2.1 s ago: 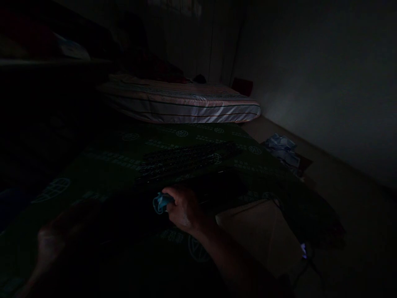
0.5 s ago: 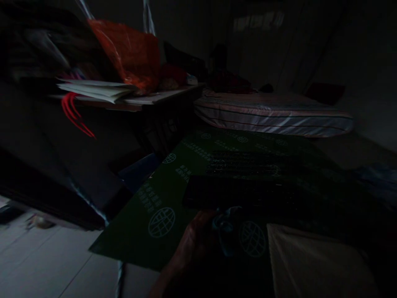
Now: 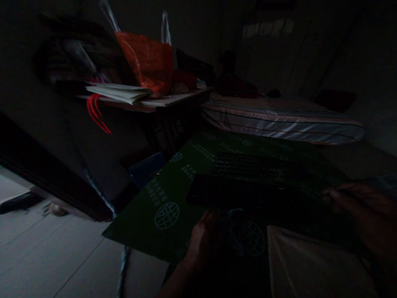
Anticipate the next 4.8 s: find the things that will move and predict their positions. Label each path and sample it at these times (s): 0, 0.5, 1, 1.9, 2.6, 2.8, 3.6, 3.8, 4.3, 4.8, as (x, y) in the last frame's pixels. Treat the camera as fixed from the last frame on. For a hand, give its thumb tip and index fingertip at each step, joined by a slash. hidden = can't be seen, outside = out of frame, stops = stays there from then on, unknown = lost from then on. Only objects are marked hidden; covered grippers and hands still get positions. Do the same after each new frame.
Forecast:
blue checked cloth: (234, 227) (219, 196) (208, 186) (205, 189) (205, 184) (206, 183) (211, 184) (212, 186) (215, 189) (213, 191)
wire keycap puller: (335, 196) (238, 164) (216, 176) (219, 174) (227, 191) (226, 186) (229, 169) stops
left hand: (219, 228)/(222, 222) (209, 201)/(209, 199) (199, 193)/(201, 184) (204, 183)/(200, 189) (204, 181)/(203, 179) (204, 183)/(204, 183) (212, 189)/(215, 187) (209, 192)/(213, 191) (209, 189)/(212, 183) (210, 183)/(209, 183)
right hand: (334, 194)/(330, 192) (229, 168)/(228, 170) (211, 177)/(210, 179) (217, 174)/(215, 176) (217, 169)/(211, 176) (213, 174)/(212, 181) (222, 175)/(217, 176) (223, 178)/(219, 179) (225, 179)/(222, 182) (223, 181)/(219, 183)

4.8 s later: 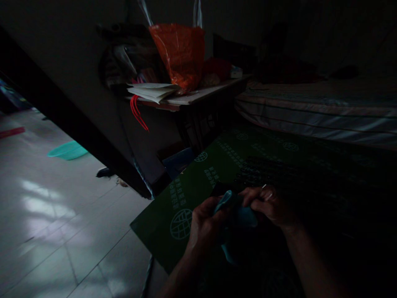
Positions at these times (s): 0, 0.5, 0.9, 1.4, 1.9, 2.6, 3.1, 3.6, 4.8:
blue checked cloth: (235, 217) (228, 215) (224, 215) (222, 211) (223, 214) (224, 218) (232, 222) (232, 217) (233, 221)
wire keycap puller: (261, 195) (260, 196) (250, 191) (254, 187) (245, 188) (229, 188) (233, 193) (238, 201) (231, 198)
left hand: (231, 206)/(231, 204) (226, 203)/(224, 198) (223, 202)/(222, 197) (220, 198)/(217, 192) (222, 201)/(222, 195) (222, 188)/(218, 191) (226, 192)/(225, 194) (227, 194)/(227, 198) (223, 193)/(220, 191)
right hand: (249, 205)/(244, 208) (257, 187)/(251, 187) (253, 189)/(247, 190) (253, 189)/(250, 189) (249, 180)/(244, 185) (243, 187)/(235, 187) (254, 201)/(243, 191) (243, 209)/(236, 197) (230, 197)/(228, 192)

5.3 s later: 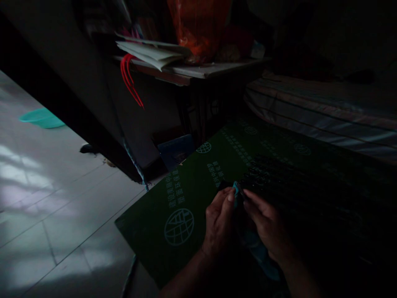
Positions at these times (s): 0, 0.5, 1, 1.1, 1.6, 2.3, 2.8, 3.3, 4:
blue checked cloth: (249, 233) (245, 236) (247, 242) (247, 243) (255, 236) (249, 222) (252, 226) (256, 228) (272, 253)
wire keycap puller: (244, 201) (245, 202) (246, 201) (246, 201) (254, 203) (251, 197) (255, 201) (261, 205) (255, 197)
left hand: (235, 197)/(242, 194) (239, 201)/(236, 198) (238, 204)/(240, 202) (238, 206)/(243, 202) (256, 223)/(256, 208) (259, 228)/(247, 200) (261, 236)/(248, 204) (259, 236)/(254, 213) unknown

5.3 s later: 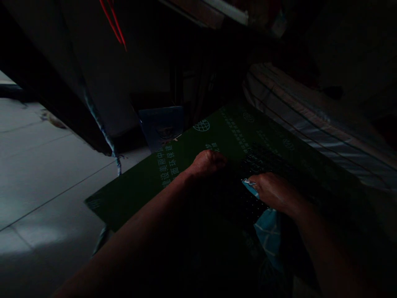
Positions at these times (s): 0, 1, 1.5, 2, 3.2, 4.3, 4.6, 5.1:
blue checked cloth: (267, 227) (264, 225) (262, 223) (262, 223) (259, 218) (270, 226) stops
wire keycap puller: (252, 184) (246, 182) (242, 180) (242, 180) (239, 174) (255, 184) (253, 183) (258, 185)
right hand: (254, 187)/(252, 194) (249, 184)/(248, 192) (245, 183)/(243, 190) (247, 182)/(244, 188) (241, 177)/(240, 183) (258, 189)/(257, 196) (256, 187)/(256, 195) (260, 189)/(260, 197)

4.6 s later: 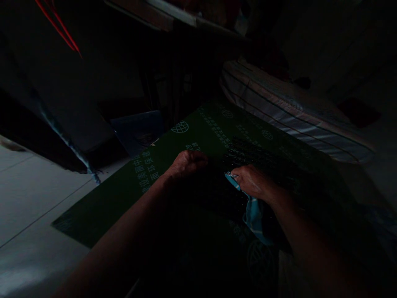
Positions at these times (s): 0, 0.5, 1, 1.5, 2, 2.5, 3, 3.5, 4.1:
wire keycap puller: (235, 176) (239, 177) (240, 178) (239, 178) (238, 177) (238, 177) (231, 175) (242, 179) (243, 179)
right hand: (238, 180)/(238, 187) (242, 181)/(242, 188) (243, 181)/(243, 188) (242, 182)/(243, 189) (242, 182)/(242, 188) (242, 181)/(242, 188) (237, 179)/(236, 184) (245, 184)/(244, 190) (247, 185)/(246, 191)

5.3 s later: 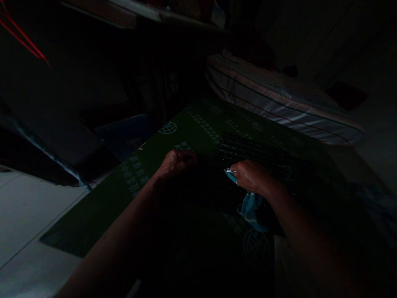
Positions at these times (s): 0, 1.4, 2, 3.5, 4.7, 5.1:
wire keycap puller: (233, 172) (239, 175) (241, 176) (242, 174) (243, 174) (247, 176)
right hand: (238, 176)/(237, 182) (244, 179)/(244, 186) (245, 180)/(244, 185) (247, 179)/(246, 185) (249, 179)/(249, 186) (251, 180)/(250, 186)

